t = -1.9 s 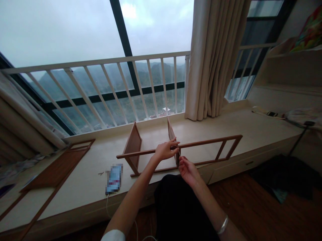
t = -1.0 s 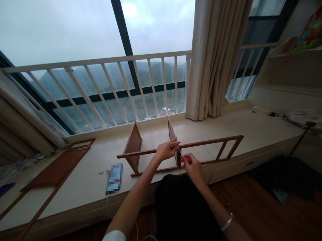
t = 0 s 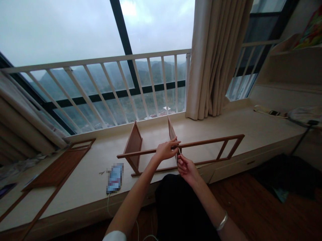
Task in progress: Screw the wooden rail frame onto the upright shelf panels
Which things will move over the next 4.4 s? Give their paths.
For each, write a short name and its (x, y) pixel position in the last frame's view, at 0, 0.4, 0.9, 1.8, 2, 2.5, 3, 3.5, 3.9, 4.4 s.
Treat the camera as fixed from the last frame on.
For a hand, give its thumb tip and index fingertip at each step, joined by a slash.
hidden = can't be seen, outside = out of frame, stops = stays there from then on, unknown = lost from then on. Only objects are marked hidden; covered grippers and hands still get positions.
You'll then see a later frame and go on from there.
right hand: (181, 155)/(179, 157) (180, 155)/(180, 160) (185, 153)/(181, 160) (185, 156)/(185, 157) (184, 156)/(185, 154) (183, 156)/(180, 153) (183, 154)/(180, 153) (181, 154)/(180, 150) (182, 155)/(183, 152) (183, 156)/(180, 159)

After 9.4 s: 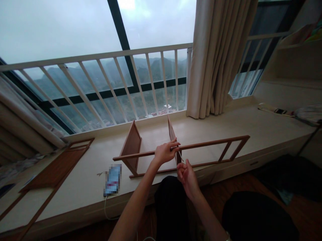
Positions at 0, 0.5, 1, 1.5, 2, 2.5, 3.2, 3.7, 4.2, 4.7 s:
right hand: (187, 161)/(179, 168) (182, 159)/(184, 165) (180, 158)/(181, 165) (182, 155)/(182, 165) (178, 157)/(178, 166) (178, 159)/(178, 166) (182, 156)/(178, 164) (181, 158)/(176, 165) (181, 158)/(176, 165) (178, 159)/(177, 168)

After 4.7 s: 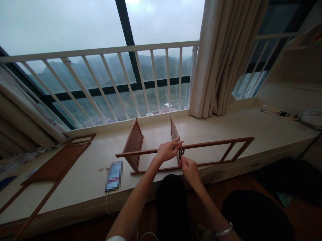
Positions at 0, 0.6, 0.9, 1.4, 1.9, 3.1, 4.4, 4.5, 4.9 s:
wooden rail frame with shelf panels: (183, 146) (184, 146) (184, 146) (184, 144) (184, 145) (184, 145) (181, 146) (181, 147) (171, 144)
small metal hex key: (183, 153) (184, 152) (184, 152) (188, 173) (191, 181) (188, 176) (190, 164) (190, 163) (180, 161)
left hand: (181, 147)/(184, 142) (183, 148)/(185, 142) (183, 148)/(185, 142) (182, 146)/(185, 141) (184, 148)/(185, 141) (183, 146)/(184, 138) (159, 151)/(159, 150) (159, 151)/(159, 150) (148, 146)/(148, 145)
right hand: (183, 158)/(182, 167) (186, 154)/(182, 163) (185, 156)/(182, 164) (187, 179)/(183, 189) (193, 188)/(189, 191) (189, 180)/(187, 183) (192, 167)/(192, 170) (191, 167)/(191, 169) (182, 166)/(182, 167)

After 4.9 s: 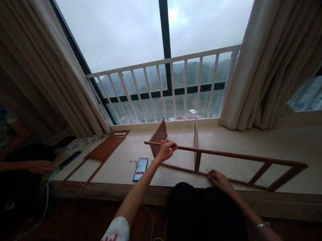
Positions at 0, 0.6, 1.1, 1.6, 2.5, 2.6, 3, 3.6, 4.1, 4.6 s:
wooden rail frame with shelf panels: (199, 151) (190, 145) (190, 145) (191, 146) (191, 145) stops
small metal hex key: (208, 171) (200, 165) (195, 167) (194, 168) (190, 173) (190, 172) (190, 171) (190, 174) stops
left hand: (177, 148)/(177, 147) (171, 143)/(170, 142) (170, 144)/(170, 143) (168, 147)/(169, 145) (189, 175)/(189, 175) (189, 175)/(188, 175) (189, 173)/(189, 174) (188, 174)/(188, 173) (186, 165)/(186, 162) (187, 163)/(188, 162)
right hand: (209, 177)/(208, 179) (200, 169)/(200, 171) (198, 171)/(197, 170) (199, 173)/(196, 172) (194, 177)/(193, 178) (194, 177)/(192, 177) (194, 175)/(192, 175) (195, 175)/(193, 175) (200, 168)/(197, 165) (200, 166)/(198, 164)

